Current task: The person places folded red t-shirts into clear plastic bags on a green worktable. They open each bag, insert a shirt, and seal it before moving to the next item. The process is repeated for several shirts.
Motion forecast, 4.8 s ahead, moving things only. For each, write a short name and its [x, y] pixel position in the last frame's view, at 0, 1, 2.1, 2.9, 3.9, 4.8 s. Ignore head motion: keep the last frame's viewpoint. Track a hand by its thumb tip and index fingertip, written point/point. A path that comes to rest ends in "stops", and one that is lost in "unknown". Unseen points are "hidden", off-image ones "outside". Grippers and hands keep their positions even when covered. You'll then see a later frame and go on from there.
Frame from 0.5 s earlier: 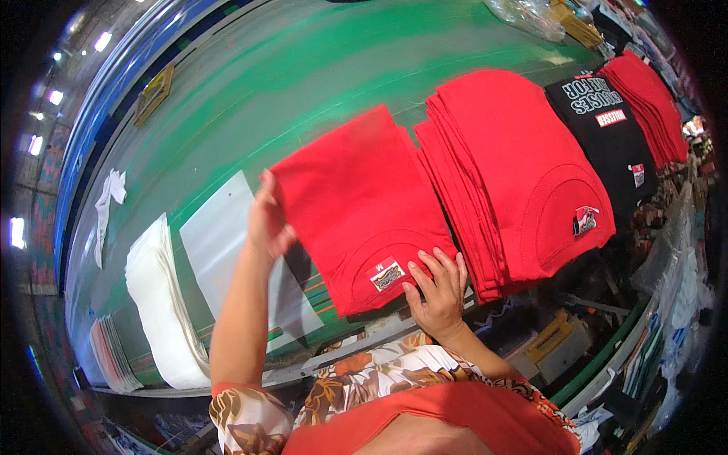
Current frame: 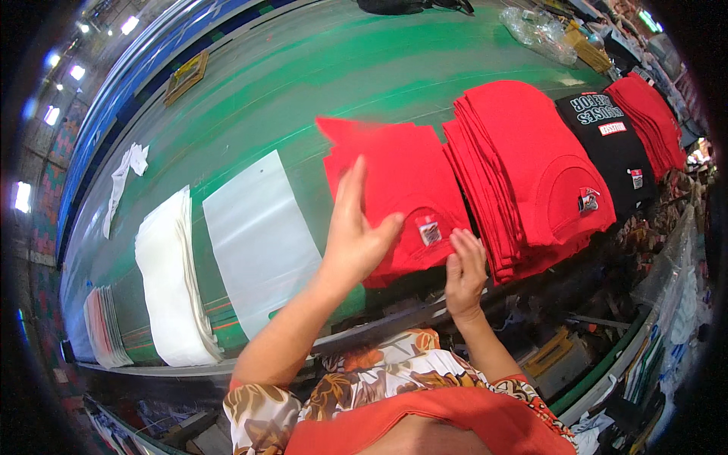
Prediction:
folded red t-shirt: [395, 196] [270, 249] [255, 237] [314, 259] [305, 323] [260, 259]
translucent plastic bag: [262, 239] [262, 239] [235, 269] [246, 254] [240, 247] [232, 252]
left hand: [394, 219]/[358, 160] [266, 301]/[251, 277] [277, 319]/[269, 311] [269, 311]/[276, 299] [256, 305]/[249, 279] [281, 316]/[286, 284]
right hand: [452, 254]/[452, 237] [319, 274]/[318, 247] [290, 282]/[295, 268] [366, 325]/[370, 316] [371, 364]/[387, 347] [317, 315]/[309, 303]

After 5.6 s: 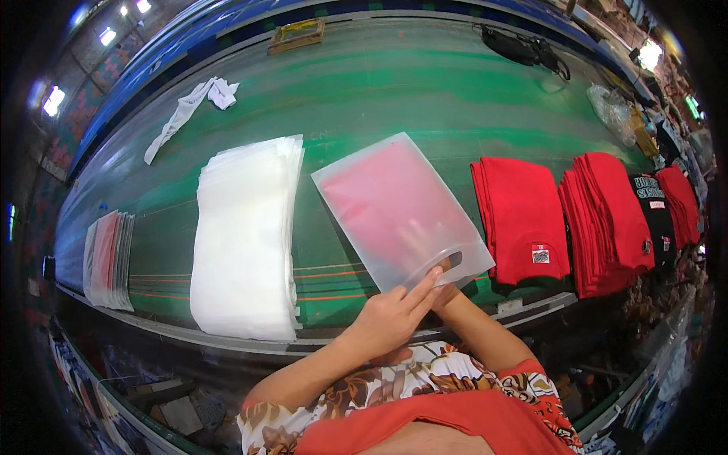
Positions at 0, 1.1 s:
left hand: [409, 318]/[436, 284] [405, 333]/[423, 297]
right hand: [396, 276]/[392, 251] [393, 261]/[390, 230]

